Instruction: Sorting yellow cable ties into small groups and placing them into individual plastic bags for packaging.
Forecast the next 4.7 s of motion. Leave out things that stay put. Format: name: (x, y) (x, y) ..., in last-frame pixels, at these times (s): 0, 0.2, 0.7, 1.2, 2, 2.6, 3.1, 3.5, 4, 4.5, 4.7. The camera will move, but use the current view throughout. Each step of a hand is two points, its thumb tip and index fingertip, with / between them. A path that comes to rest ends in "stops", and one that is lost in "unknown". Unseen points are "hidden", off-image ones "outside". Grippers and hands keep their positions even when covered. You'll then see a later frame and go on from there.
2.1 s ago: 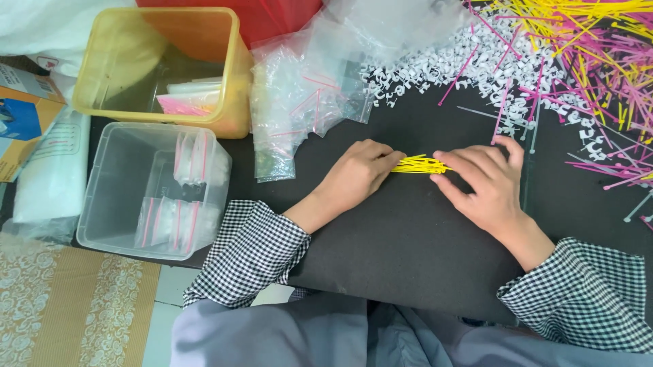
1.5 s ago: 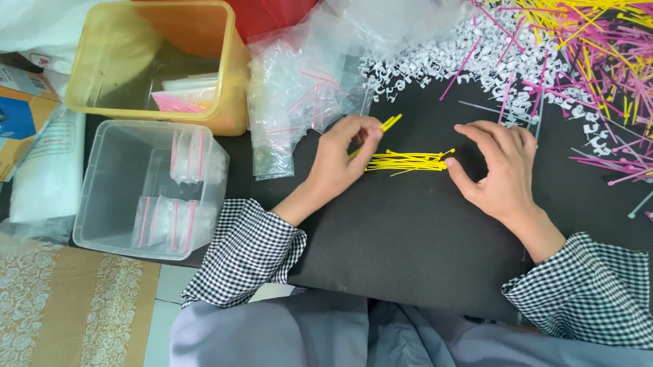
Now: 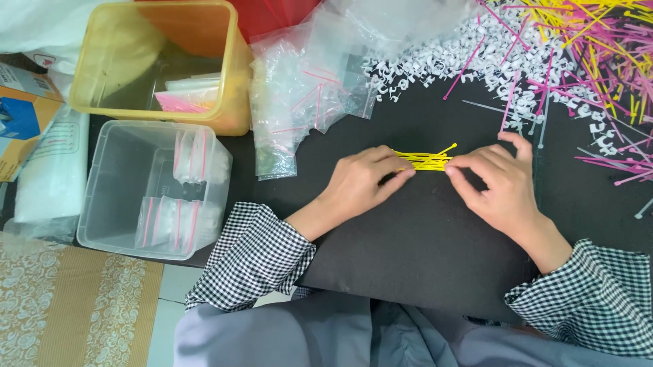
bundle of yellow cable ties: (420, 160) (414, 161) (418, 158) (435, 157) (435, 157) (412, 161) (407, 160) (413, 160) stops
clear plastic bag: hidden hidden hidden hidden hidden hidden hidden hidden (375, 4) (388, 8) (379, 26)
left hand: (409, 172)/(409, 167) (401, 167)/(389, 132) (400, 162)/(399, 150) (503, 84)/(500, 70) (556, 65)/(557, 44) (408, 183)/(402, 135) (406, 168)/(410, 149) (375, 125)/(369, 105) (355, 115)/(348, 93) (357, 112)/(344, 81) (361, 115)/(353, 82)
right hand: (450, 165)/(452, 163) (453, 159)/(457, 135) (435, 166)/(432, 150) (572, 74)/(573, 54) (546, 86)/(550, 87) (436, 165)/(433, 146) (434, 165)/(425, 154) (407, 100)/(406, 86) (377, 33)/(373, 26) outside (396, 48)/(385, 38)

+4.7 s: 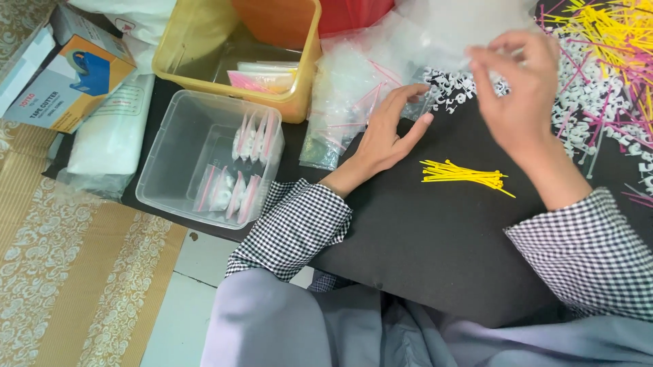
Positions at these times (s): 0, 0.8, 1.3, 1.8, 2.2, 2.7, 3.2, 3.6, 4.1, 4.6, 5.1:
clear plastic bag: (464, 41) (456, 116) (476, 112) (481, 86) (474, 95) (515, 81) (506, 95) (433, 91) (419, 92) (449, 101) (453, 106)
left hand: (428, 119)/(426, 88) (446, 139)/(464, 132) (436, 131)/(418, 131) (400, 97)/(405, 86) (408, 91)/(389, 108) (421, 116)/(404, 58) (415, 114)/(417, 98) (417, 103)/(412, 101) (405, 96)/(406, 97) (425, 110)/(429, 113) (429, 114)/(441, 115)
right hand: (476, 63)/(469, 52) (514, 118)/(518, 82) (543, 111)/(551, 89) (570, 99)/(580, 78) (569, 96)/(578, 80) outside (651, 79)/outside (534, 104)/(523, 98) (571, 132)/(572, 133) (536, 154)/(542, 136) (532, 132)/(538, 121)

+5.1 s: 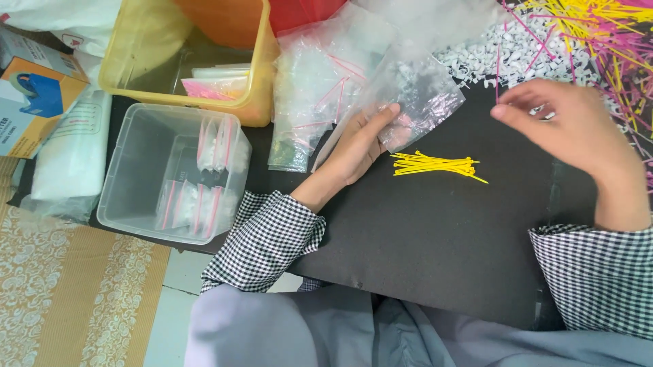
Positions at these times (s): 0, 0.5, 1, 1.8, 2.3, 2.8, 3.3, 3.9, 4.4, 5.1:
clear plastic bag: (416, 100) (475, 117) (397, 118) (431, 141) (438, 136) (428, 137) (435, 129) (422, 115) (416, 116) (426, 126)
left hand: (393, 111)/(406, 111) (400, 127)/(414, 120) (421, 151)/(420, 145) (425, 165)/(434, 161) (426, 155)/(432, 143) (426, 162)/(424, 154) (412, 139)/(422, 128) (410, 128)/(405, 106) (409, 141)/(404, 119) (393, 122)/(389, 129)
right hand: (502, 118)/(507, 105) (509, 108)/(489, 113) (451, 131)/(442, 130) (489, 131)/(488, 141) (496, 103)/(489, 143) (462, 121)/(449, 134) (467, 130)/(456, 128) (450, 121)/(447, 105) (435, 144)/(423, 126) (441, 163)/(434, 95)

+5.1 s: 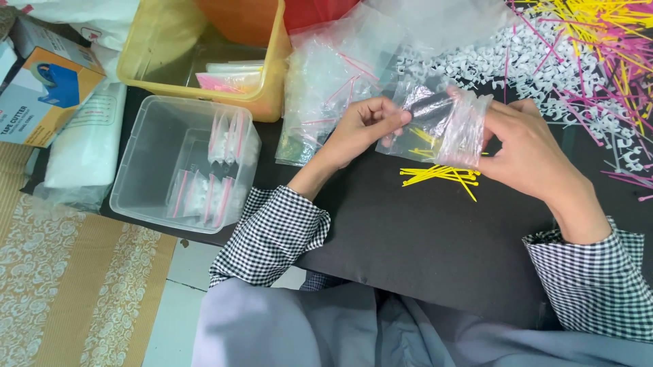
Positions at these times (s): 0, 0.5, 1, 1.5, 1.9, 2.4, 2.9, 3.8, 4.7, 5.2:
clear plastic bag: (437, 124) (395, 195) (391, 129) (394, 135) (396, 142) (412, 184) (407, 190) (412, 172) (407, 152) (387, 129)
small bunch of yellow cable ties: hidden hidden hidden (481, 129) (478, 133) (432, 167) (396, 186) (399, 180) (390, 162) (377, 138)
left hand: (405, 120)/(400, 126) (410, 165)/(432, 171) (374, 104)/(406, 97) (379, 113)/(409, 100) (382, 123)/(412, 110) (414, 166)/(442, 156) (413, 165)/(439, 162) (414, 156)/(448, 143) (396, 124)/(430, 109) (372, 102)/(400, 87)
right hand: (451, 162)/(446, 93) (432, 201)/(430, 194) (457, 162)/(461, 149) (507, 148)/(506, 138) (506, 154)/(500, 138) (450, 169)/(447, 158) (444, 188)/(444, 189) (463, 187)/(445, 177) (495, 136)/(474, 97) (473, 151)/(473, 147)

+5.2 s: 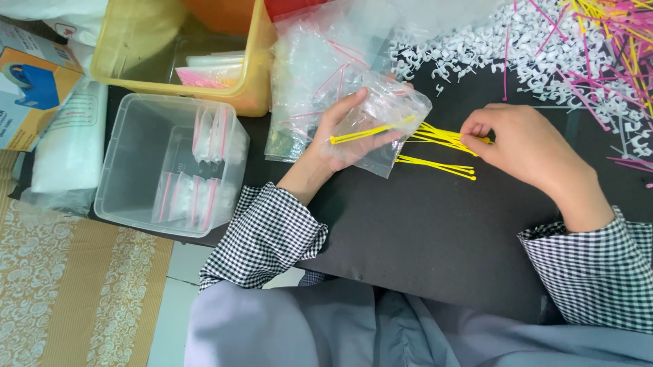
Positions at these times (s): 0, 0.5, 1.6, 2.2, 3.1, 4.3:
clear plastic bag: (380, 122) (394, 152) (406, 172) (405, 184) (406, 174) (392, 147)
small bunch of yellow cable ties: (369, 131) (377, 161) (391, 178) (390, 187) (390, 181) (379, 155)
small bunch of yellow cable ties: (451, 137) (446, 141) (410, 169) (398, 185) (402, 178) (387, 152)
left hand: (362, 94)/(392, 76) (390, 127)/(425, 114) (406, 143)/(439, 141) (409, 154)/(434, 159) (403, 145)/(439, 143) (380, 114)/(415, 106)
right hand: (470, 141)/(470, 137) (476, 156)/(473, 145) (448, 174)/(443, 166) (449, 189)/(432, 179) (453, 183)/(441, 170) (496, 140)/(481, 124)

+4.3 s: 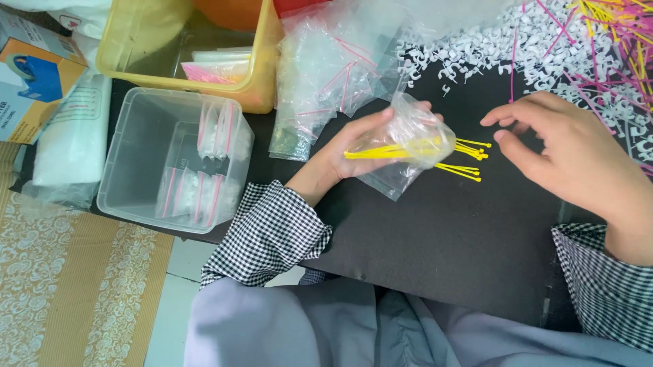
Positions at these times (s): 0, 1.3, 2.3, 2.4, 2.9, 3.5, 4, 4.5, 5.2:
clear plastic bag: (401, 146) (406, 150) (407, 156) (407, 154) (409, 155) (408, 151) (415, 154) (416, 162) (414, 161)
small bunch of yellow cable ties: (388, 154) (391, 161) (393, 167) (393, 165) (394, 167) (394, 165) (396, 168) (402, 176) (399, 174)
small bunch of yellow cable ties: (396, 151) (398, 158) (399, 165) (398, 163) (399, 165) (399, 163) (400, 166) (406, 174) (404, 172)
small bunch of yellow cable ties: hidden (475, 137) (488, 119) (485, 124) (476, 164) (502, 154) (495, 146) (425, 163) (412, 171)
left hand: (390, 112)/(426, 105) (401, 124)/(432, 115) (405, 137)/(438, 127) (403, 133)/(437, 124) (404, 134)/(438, 125) (399, 142)/(436, 119) (406, 141)/(440, 122) (414, 146)/(448, 131) (407, 140)/(447, 128)
right hand: (507, 142)/(493, 125) (505, 146)/(498, 136) (533, 123)/(534, 120) (531, 130)/(531, 123) (509, 169)/(502, 162) (532, 155)/(531, 152) (525, 152)/(528, 153) (453, 168)/(446, 156) (470, 176)/(455, 163)

